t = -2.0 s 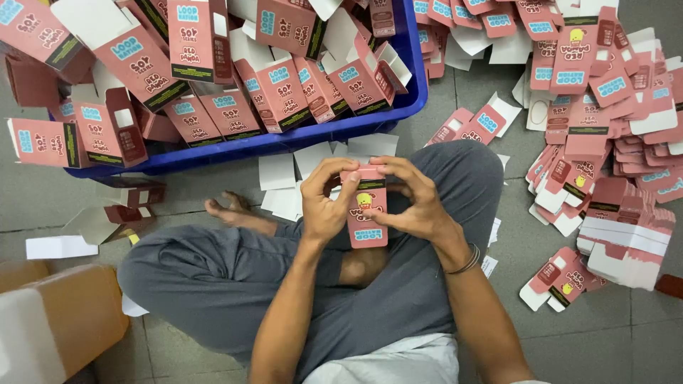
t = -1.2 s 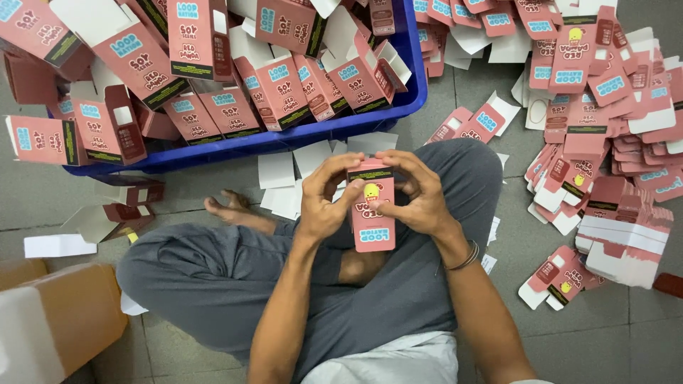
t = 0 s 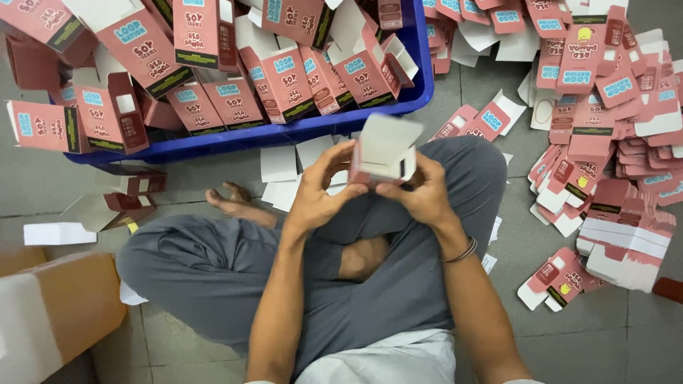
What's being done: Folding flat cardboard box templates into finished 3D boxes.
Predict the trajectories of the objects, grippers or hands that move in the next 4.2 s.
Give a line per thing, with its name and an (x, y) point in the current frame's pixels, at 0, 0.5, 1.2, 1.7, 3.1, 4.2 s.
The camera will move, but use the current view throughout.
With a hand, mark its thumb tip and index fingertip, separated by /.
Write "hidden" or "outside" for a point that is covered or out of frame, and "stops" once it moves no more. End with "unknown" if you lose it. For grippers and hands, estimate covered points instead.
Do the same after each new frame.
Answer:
pink printed carton: (383, 158) (405, 145) (390, 146) (371, 159) (368, 159) (375, 155)
white folded card insert: hidden (298, 163) (323, 169) (327, 170) (368, 165) hidden
left hand: (370, 190)/(356, 141) (340, 167)/(299, 148) (331, 195)/(313, 148) (349, 202)/(330, 135) (390, 190)/(387, 129) (395, 193)/(388, 157)
right hand: (375, 189)/(387, 164) (385, 176)/(407, 152) (376, 181)/(394, 146) (367, 190)/(380, 156) (368, 185)/(378, 155) (373, 184)/(385, 154)

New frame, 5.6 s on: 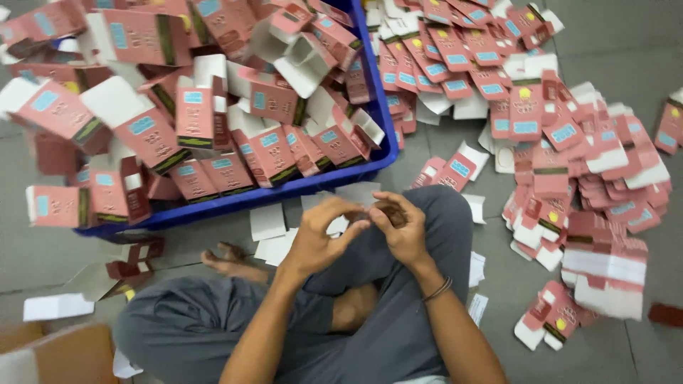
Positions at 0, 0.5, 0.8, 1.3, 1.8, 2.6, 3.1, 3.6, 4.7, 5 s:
pink printed carton: (552, 165) (552, 165) (552, 165) (552, 165) (550, 169) (379, 213) (345, 192) (341, 194) (337, 227) (338, 240)
left hand: (368, 222)/(366, 208) (386, 246)/(377, 243) (385, 243)/(376, 241) (385, 244)/(375, 241) (381, 248)/(374, 241) (357, 226)/(349, 207) (324, 212)/(317, 189) (325, 218)/(314, 180) (330, 231)/(324, 202) (325, 223)/(323, 206)
right hand: (373, 211)/(374, 195) (495, 193)/(515, 190) (515, 203)/(571, 206) (530, 198)/(584, 197) (568, 186)/(566, 180) (432, 207)/(447, 188) (380, 219)/(385, 169) (338, 223)/(360, 173) (336, 233)/(342, 197) (334, 233)/(342, 202)

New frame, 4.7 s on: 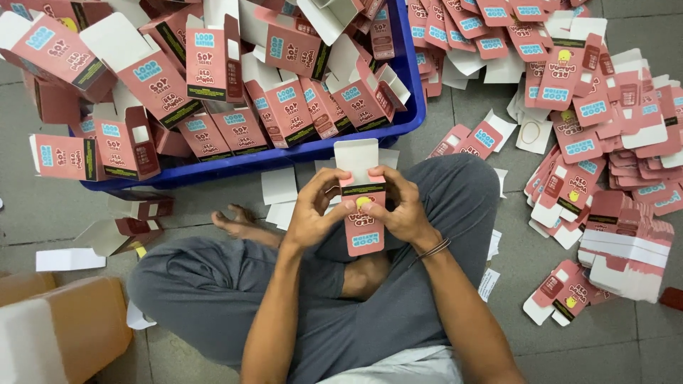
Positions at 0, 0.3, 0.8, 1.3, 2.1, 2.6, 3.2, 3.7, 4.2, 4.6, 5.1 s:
pink printed carton: (363, 203) (363, 217) (362, 220) (360, 221) (366, 223) (370, 221) (355, 184) (418, 164) (410, 162) (389, 166) (366, 183)
white folded card insert: hidden hidden hidden hidden hidden hidden hidden (334, 183) (345, 182) (328, 193) (320, 202)
left hand: (356, 207)/(351, 176) (352, 199)/(349, 181) (350, 193)/(351, 183) (350, 186)/(349, 178) (360, 196)/(360, 182) (353, 193)/(354, 165) (356, 216)/(336, 173) (337, 192)/(326, 181) (360, 199)/(333, 173) (338, 201)/(325, 174) (322, 240)/(307, 177)
right hand: (361, 209)/(369, 171) (359, 209)/(369, 177) (360, 208)/(374, 186) (355, 214)/(371, 179) (361, 209)/(372, 184) (366, 196)/(376, 175) (394, 223)/(377, 165) (415, 185)/(430, 165) (402, 182)/(417, 163) (380, 187)/(399, 166) (358, 211)/(380, 176)

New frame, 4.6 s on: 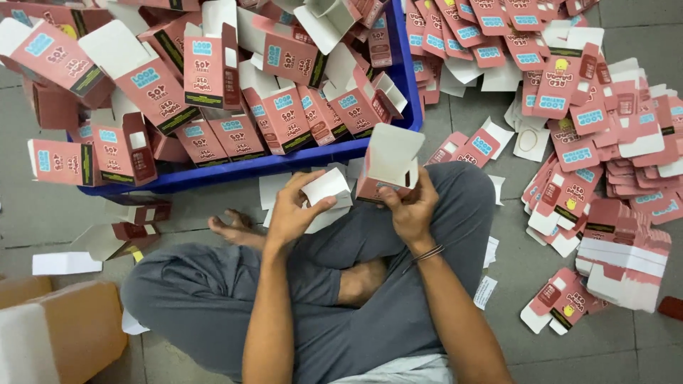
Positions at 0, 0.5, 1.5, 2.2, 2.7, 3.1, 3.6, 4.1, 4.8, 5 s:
pink printed carton: (388, 167) (365, 184) (365, 192) (360, 195) (364, 193) (363, 186) (372, 179) (371, 179) (412, 160) (407, 162)
white folded card insert: (327, 193) (318, 203) (351, 194) (340, 196) (362, 199) hidden hidden hidden hidden hidden
left hand: (336, 202)/(324, 175) (320, 241)/(306, 177) (375, 212)/(362, 183) (361, 207)/(338, 187) (378, 229)/(384, 175) (377, 203)/(378, 175) (389, 204)/(388, 182) (389, 205)/(387, 184) (301, 175)/(299, 177) (332, 184)/(308, 181)
right hand: (378, 189)/(398, 167) (357, 212)/(379, 177) (354, 213)/(377, 181) (352, 214)/(375, 185) (353, 212)/(377, 185) (356, 210)/(378, 180) (365, 202)/(388, 173) (365, 201)/(387, 172) (404, 183)/(417, 165) (396, 182)/(413, 165)

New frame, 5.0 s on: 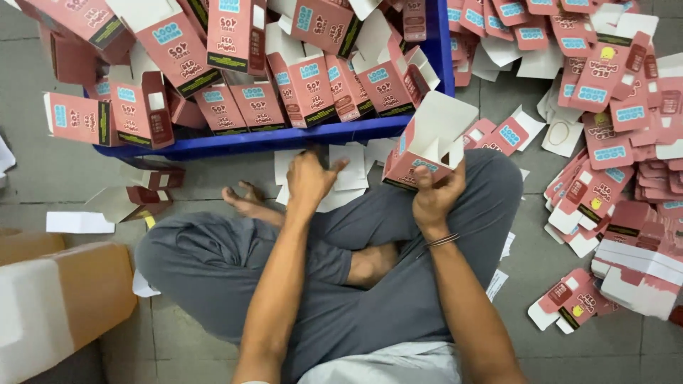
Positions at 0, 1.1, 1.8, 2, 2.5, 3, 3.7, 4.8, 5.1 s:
pink printed carton: (427, 147) (395, 155) (387, 169) (380, 164) outside (288, 43) stops
white folded card insert: (347, 162) (333, 169) (328, 162) stops
pink printed carton: (587, 197) (587, 197) (587, 197) (587, 197) (587, 197) (587, 197) (587, 197) (597, 206) (551, 211)
left hand: (345, 165)/(320, 160) (337, 191)/(332, 150) (382, 200)/(368, 152) (374, 195)/(350, 143) outside (374, 218)/(375, 215) (371, 189)/(370, 184) (414, 227)/(410, 223) (427, 227)/(423, 199)
right hand: (415, 167)/(433, 150) (383, 179)/(415, 151) (383, 191)/(410, 152) (384, 203)/(424, 145) (398, 194)/(432, 146) (429, 179)/(450, 161) (564, 247)/(550, 251) (567, 213)/(636, 215) (525, 233)/(554, 185)

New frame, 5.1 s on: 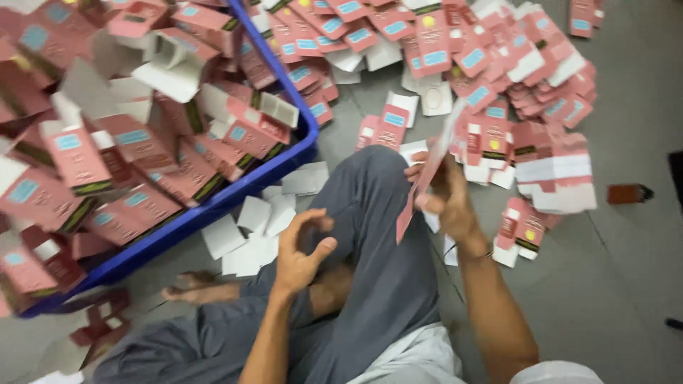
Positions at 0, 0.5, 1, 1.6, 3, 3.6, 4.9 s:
pink printed carton: (432, 171) (303, 210) (314, 201) (287, 210) (277, 220) (281, 232) (277, 241)
left hand: (337, 238)/(325, 213) (334, 251)/(272, 186) (310, 247)/(268, 187) (290, 226)/(272, 217) (279, 234)/(266, 219) (268, 232)/(253, 220) (265, 219)/(266, 211)
right hand: (416, 202)/(426, 146) (309, 243)/(290, 204) (328, 216)/(323, 186) (320, 187)/(283, 206) (282, 251)/(288, 205) (283, 247)/(291, 207) (278, 249)/(279, 203)

